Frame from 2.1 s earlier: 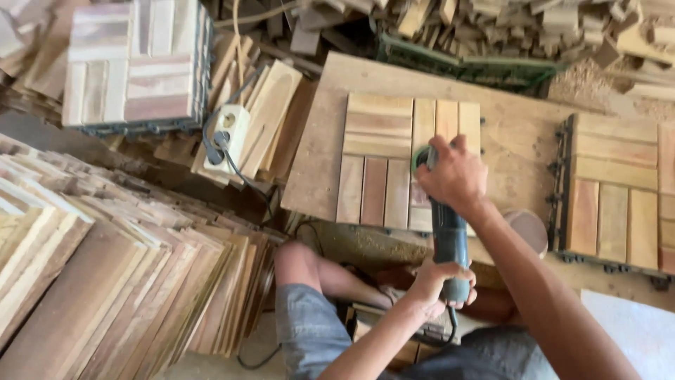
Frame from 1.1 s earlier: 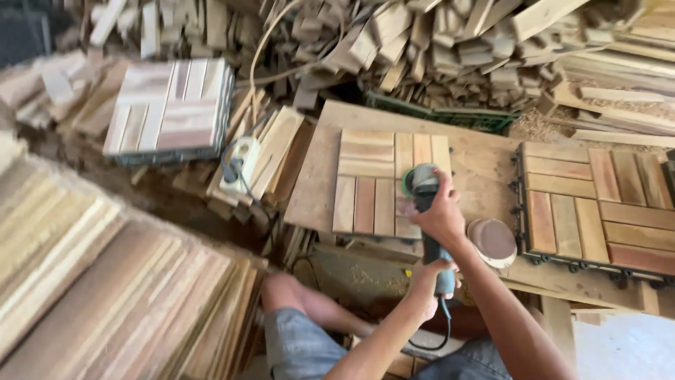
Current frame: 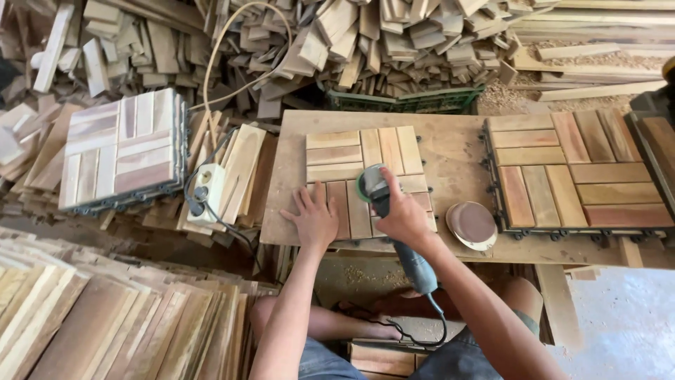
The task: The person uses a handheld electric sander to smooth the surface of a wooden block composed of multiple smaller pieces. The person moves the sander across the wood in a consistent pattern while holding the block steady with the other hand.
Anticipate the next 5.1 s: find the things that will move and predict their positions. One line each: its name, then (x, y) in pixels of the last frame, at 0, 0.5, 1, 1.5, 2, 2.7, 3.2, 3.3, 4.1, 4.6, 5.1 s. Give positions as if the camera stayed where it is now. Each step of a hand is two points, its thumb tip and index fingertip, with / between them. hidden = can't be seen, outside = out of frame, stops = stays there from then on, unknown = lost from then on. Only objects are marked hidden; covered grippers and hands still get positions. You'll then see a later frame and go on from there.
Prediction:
handheld electric sander: (400, 232) (439, 223) (411, 238) (444, 230) (421, 247) (399, 257) (439, 245) (450, 242) (445, 257) (419, 281) (437, 279)
left hand: (332, 200)/(318, 185) (318, 206)/(316, 186) (344, 203)/(332, 189) (357, 214)/(337, 188) (348, 209)/(338, 189) (317, 209)/(313, 193) (323, 213)/(324, 205) (326, 213)/(326, 205) stops
right hand: (379, 220)/(382, 170) (421, 208)/(436, 161) (393, 226)/(397, 175) (426, 215)/(443, 167) (403, 238)/(404, 186) (380, 242)/(381, 189) (418, 230)/(431, 180) (431, 228)/(448, 178) (427, 240)/(440, 188) (398, 269)/(395, 212) (417, 266)/(419, 209)

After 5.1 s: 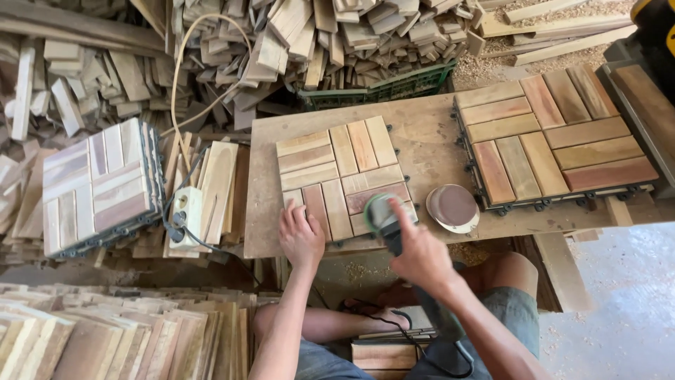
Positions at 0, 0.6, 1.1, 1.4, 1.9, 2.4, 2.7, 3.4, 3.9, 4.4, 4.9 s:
handheld electric sander: (419, 270) (447, 266) (408, 260) (380, 250) (420, 207) (415, 212) (407, 210) (409, 196) (338, 177) (272, 199) (327, 160)
square slatted wooden tile: (342, 179) (340, 180) (329, 181) (329, 178) (325, 177) (328, 179) (329, 180) (311, 183) (300, 190) (302, 188) (305, 185)
left hand: (309, 219)/(304, 210) (346, 202)/(312, 187) (318, 194)/(311, 171) (316, 189)/(312, 159) (360, 158)/(352, 135) (341, 130)/(323, 110) (317, 133)/(302, 119) (286, 191)/(260, 181) (294, 220)/(274, 207) stops
right hand: (397, 261)/(392, 202) (423, 255)/(423, 196) (399, 266)/(380, 207) (376, 259)/(350, 209) (405, 204)/(405, 156) (405, 222)/(396, 170) (399, 218)/(391, 167) (394, 199)/(401, 149) (317, 176)/(316, 129) (252, 205)/(229, 166) (306, 159)/(299, 116)

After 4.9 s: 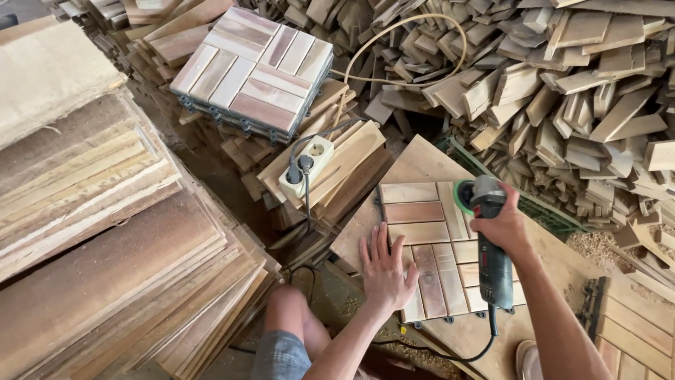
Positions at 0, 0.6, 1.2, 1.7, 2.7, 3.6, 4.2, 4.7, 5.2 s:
handheld electric sander: (491, 244) (453, 242) (488, 235) (455, 258) (451, 280) (560, 316) (551, 315) (561, 333) (548, 342)
square slatted wooden tile: (451, 245) (454, 249) (455, 248) (463, 252) (463, 254) (455, 252) (452, 251) (448, 247) (455, 250)
left hand: (415, 263)/(403, 237) (416, 269)/(408, 239) (416, 268)/(408, 239) (417, 270)/(406, 241) (420, 268)/(389, 238) (412, 270)/(384, 240) (407, 268)/(382, 239) (406, 267)/(380, 238) (408, 275)/(389, 241)
right hand: (475, 226)/(499, 185) (429, 219)/(450, 177) (468, 208)/(495, 178) (436, 235)/(455, 189) (428, 258)/(446, 210) (563, 287)/(599, 290) (574, 309)/(526, 280) (565, 351)/(525, 313) outside/(463, 378)

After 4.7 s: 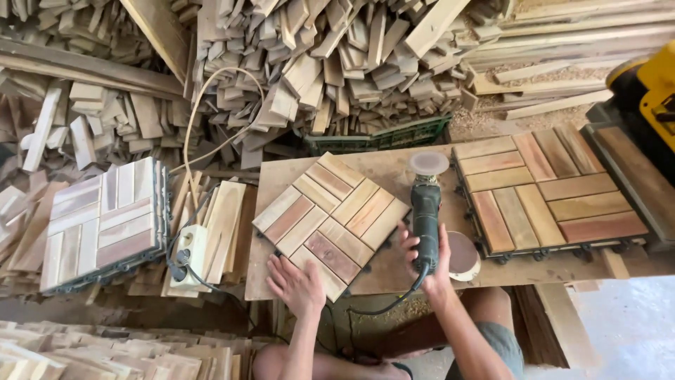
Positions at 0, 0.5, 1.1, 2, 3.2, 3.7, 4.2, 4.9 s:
handheld electric sander: (425, 216) (423, 232) stops
square slatted wooden tile: (330, 221) (330, 220) (323, 225) (311, 245) (314, 243) stops
left hand: (308, 261)/(278, 257) (311, 266)/(280, 255) (332, 301)/(288, 265) (340, 318)/(321, 281) (338, 275)/(315, 252) (338, 282)/(316, 259) (324, 273)/(302, 247) (314, 271)/(296, 250)
right hand: (442, 225)/(400, 222) (412, 301)/(398, 304) (361, 242)/(379, 215) (349, 304)/(369, 259) (367, 303)/(371, 261) (366, 300)/(369, 260) (368, 300)/(370, 261) (371, 302)/(368, 263)

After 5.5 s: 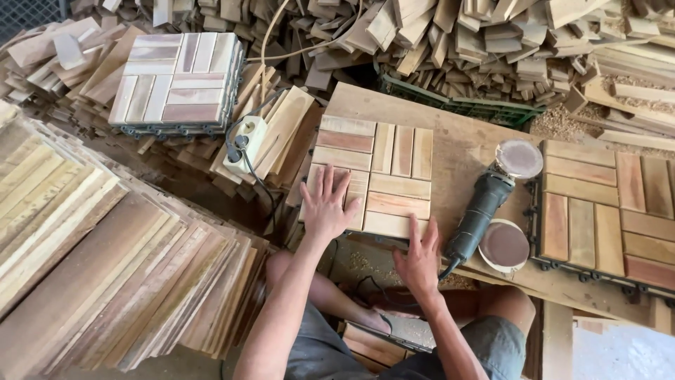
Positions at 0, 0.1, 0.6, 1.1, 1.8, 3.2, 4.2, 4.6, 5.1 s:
left hand: (360, 202)/(349, 176) (360, 201)/(349, 175) (360, 201)/(349, 175) (361, 202)/(349, 176) (358, 203)/(347, 176) (353, 230)/(335, 193) (333, 225)/(315, 193) (325, 223)/(310, 198) (324, 222)/(309, 197)

